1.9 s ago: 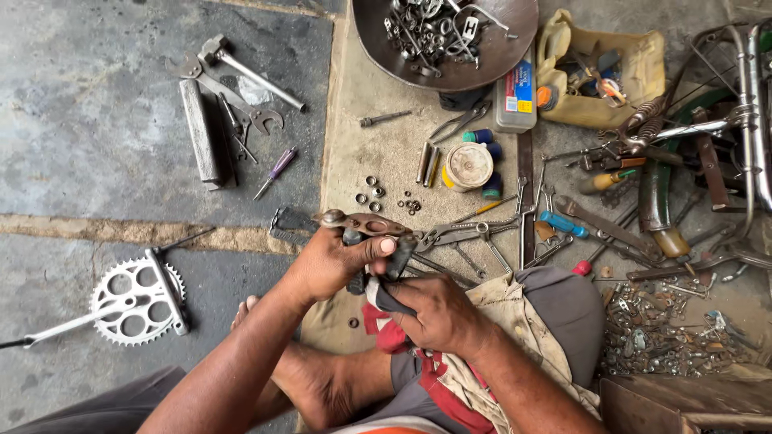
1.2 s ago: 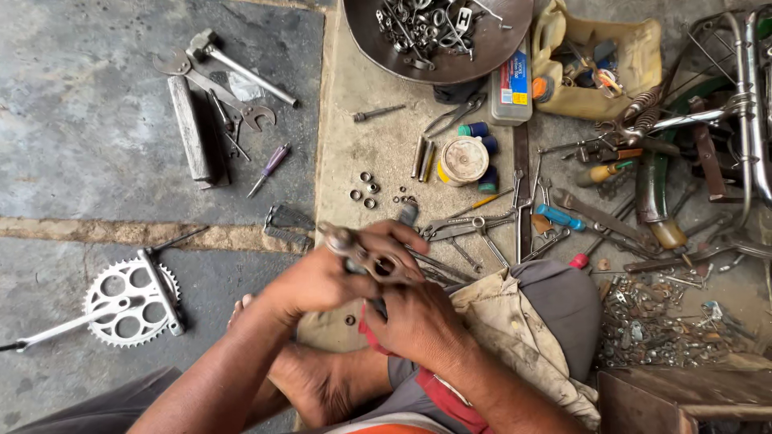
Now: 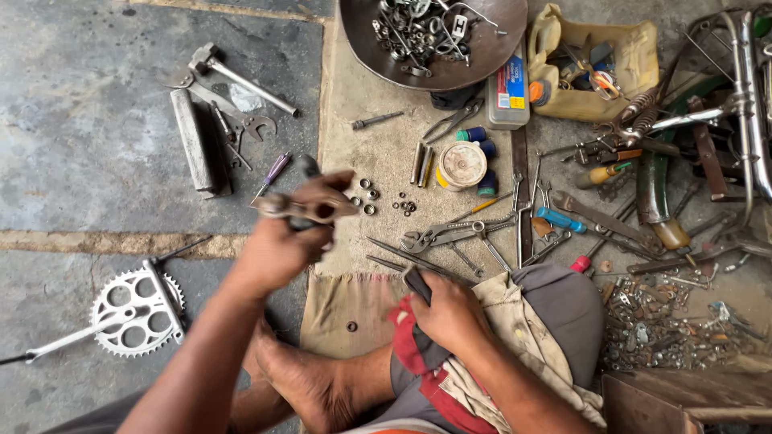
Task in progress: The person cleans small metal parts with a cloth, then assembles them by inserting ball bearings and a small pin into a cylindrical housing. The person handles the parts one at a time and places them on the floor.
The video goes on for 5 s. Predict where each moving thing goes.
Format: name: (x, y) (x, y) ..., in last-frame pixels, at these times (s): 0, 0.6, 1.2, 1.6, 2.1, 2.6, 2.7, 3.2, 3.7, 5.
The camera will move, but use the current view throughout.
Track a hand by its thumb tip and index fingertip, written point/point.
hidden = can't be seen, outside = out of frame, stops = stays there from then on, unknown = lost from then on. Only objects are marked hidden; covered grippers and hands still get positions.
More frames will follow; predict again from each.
black bicycle pedal with metal frame: (302, 207) (263, 203) (318, 249) (329, 237) (323, 233) (363, 254) (366, 258) (337, 239) (365, 267) (370, 263)
red and beige cloth: (482, 356) (478, 344) (465, 349) (488, 345) (445, 327) (477, 353) (469, 355) (461, 353) (482, 358) (473, 325)
left hand: (341, 249)/(368, 221) (277, 199)/(276, 155) (329, 241)/(340, 180) (311, 182)/(344, 188) (300, 179)/(344, 190) (343, 197)/(376, 218) (344, 202)/(381, 221) (299, 189)/(348, 191) (356, 202)/(379, 200) (390, 293)/(390, 281)
right hand: (403, 291)/(407, 278) (397, 275)/(396, 253) (382, 311)/(363, 302) (389, 290)/(387, 266) (403, 286)/(396, 274) (379, 282)/(385, 272) (392, 278)/(386, 275) (399, 260)/(400, 252) (366, 294)/(378, 269) (482, 249)/(492, 217)

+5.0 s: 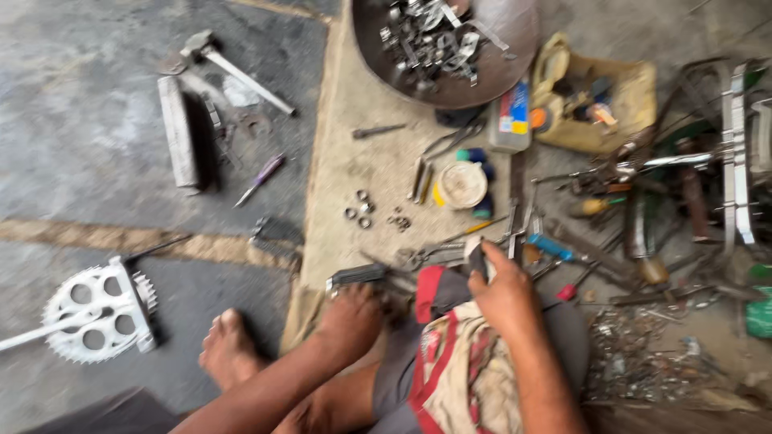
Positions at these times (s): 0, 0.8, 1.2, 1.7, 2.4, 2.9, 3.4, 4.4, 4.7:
red and beige cloth: (458, 350) (450, 343) (459, 364) (441, 400) (436, 378) (439, 368) (436, 365) (441, 391) (470, 370)
short steel tube: (416, 180) (413, 160) (398, 223) (365, 360) (390, 275) (375, 275) (378, 273) (333, 309) (346, 328)
short steel tube: (425, 184) (425, 184) (425, 184) (425, 184) (425, 184) (348, 155) (373, 138) stops
left hand: (375, 309)/(376, 296) (398, 180)/(388, 178) (379, 279)/(381, 283) (330, 355)/(353, 334) (379, 308)/(378, 290) (345, 168)/(332, 160) (368, 176)/(365, 176) (319, 324)/(309, 319) (331, 347)/(333, 335)
right hand: (473, 273)/(485, 241) (445, 275)/(457, 242) (403, 301)/(407, 264) (370, 359)/(362, 346) (391, 293)/(395, 266) (386, 301)/(396, 277) (388, 304)/(396, 277) (403, 308)/(407, 274) (363, 348)/(364, 315)

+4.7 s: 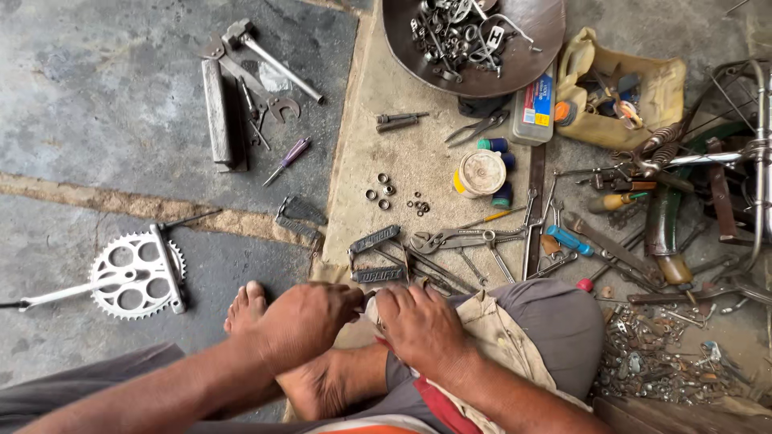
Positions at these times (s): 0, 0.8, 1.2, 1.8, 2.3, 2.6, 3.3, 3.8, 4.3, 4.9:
red and beige cloth: (482, 350) (441, 354) (431, 337) (442, 344) (490, 355) (448, 380) (443, 361) (456, 350) (484, 352) (481, 348)
short steel tube: (365, 297) (391, 217) (385, 215) stops
short steel tube: (397, 124) (397, 124) (404, 124) (376, 187) hidden hidden hidden (412, 241) (370, 302) (344, 325)
left hand: (348, 318)/(351, 308) (373, 226)/(367, 217) (391, 138)/(387, 136) (373, 193)/(366, 199) (353, 327)/(360, 316) (350, 335)/(364, 316) (325, 285)/(332, 266) (390, 299)/(392, 266) (353, 315)/(347, 308) (331, 332)/(321, 330)
right hand: (379, 323)/(381, 290) (402, 307)/(405, 285) (393, 315)/(389, 280) (405, 292)/(409, 264) (378, 313)/(382, 289) (372, 349)/(372, 321) (401, 303)/(395, 314) (406, 266)/(414, 257) (380, 318)/(383, 302) (362, 340)/(371, 318)

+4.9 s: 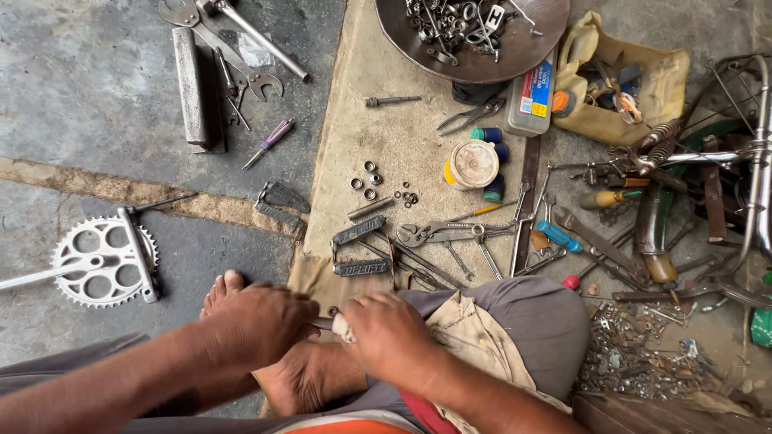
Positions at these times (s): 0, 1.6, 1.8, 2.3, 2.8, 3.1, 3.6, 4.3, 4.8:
black bicycle pedal with metal frame: (361, 248) (361, 248) (361, 248) (361, 248) (366, 253) (342, 260) (334, 238) stops
red and beige cloth: (464, 350) (661, 350) (645, 328) (607, 276) stops
short steel tube: (323, 323) (376, 212) stops
left hand: (310, 329)/(300, 326) (272, 202)/(270, 201) (248, 211)/(244, 210) (295, 203)/(294, 202) (346, 257)/(346, 236) (325, 272)/(319, 252) (327, 249)/(325, 229) (319, 252)/(326, 234) (326, 255)/(327, 230)
right hand: (342, 338)/(352, 315) (654, 274)/(678, 264) (561, 244)/(588, 221) (407, 244)/(415, 225) (392, 259)/(403, 245) (369, 268)/(368, 233) (364, 245)/(358, 213) (356, 249)/(358, 227) (344, 235)/(340, 206)

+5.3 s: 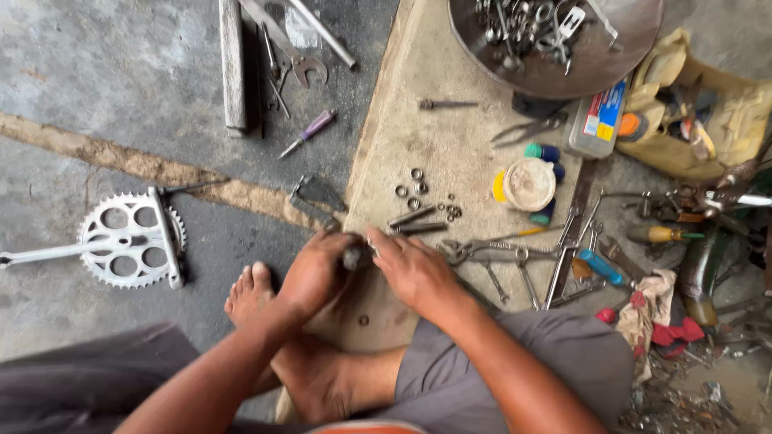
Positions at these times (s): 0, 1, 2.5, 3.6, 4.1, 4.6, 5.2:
black bicycle pedal with metal frame: (359, 253) (377, 248) (387, 252) (381, 250) (395, 255) (395, 255) (390, 237)
small steel bearing cup: (402, 190) (402, 190) (402, 190) (402, 190) (402, 190) (401, 193) (391, 241)
left hand: (349, 268)/(361, 240) (357, 260)/(363, 240) (358, 262)/(361, 240) (351, 259)/(362, 237) (357, 262)/(367, 240) (356, 264)/(366, 240) (369, 250)/(362, 219)
right hand: (379, 266)/(371, 229) (391, 238)/(401, 241) (402, 296)/(423, 243) (397, 267)/(397, 245) (422, 225)/(421, 213) (398, 204)/(401, 183) (372, 269)/(380, 261)

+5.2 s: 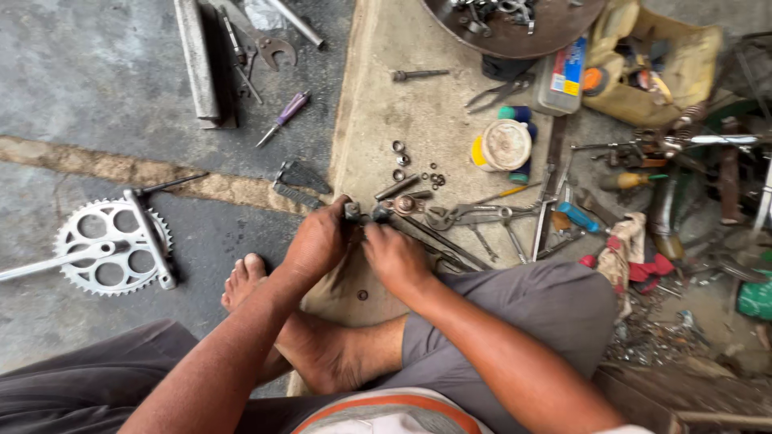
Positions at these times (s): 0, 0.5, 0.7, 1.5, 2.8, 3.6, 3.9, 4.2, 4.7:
black bicycle pedal with metal frame: (378, 210) (381, 210) (380, 209) (381, 214) (363, 216) (364, 216) (363, 216) (363, 217) (366, 226)
short steel tube: (397, 187) (397, 187) (397, 187) (397, 187) (372, 211) (373, 212) (373, 212) (373, 213) (380, 223)
left hand: (358, 226)/(348, 197) (360, 227)/(349, 196) (358, 228)/(349, 199) (358, 233)/(348, 213) (359, 230)/(350, 206) (359, 231)/(351, 206) (359, 231)/(351, 205) (360, 231)/(352, 208) (370, 237)/(367, 214)
right hand: (364, 245)/(370, 236) (369, 226)/(368, 215) (373, 231)/(370, 224) (374, 233)/(368, 210) (373, 219)/(373, 206) (373, 218)/(374, 204) (373, 219)/(373, 204) (373, 219)/(374, 205) (377, 235)/(379, 220)

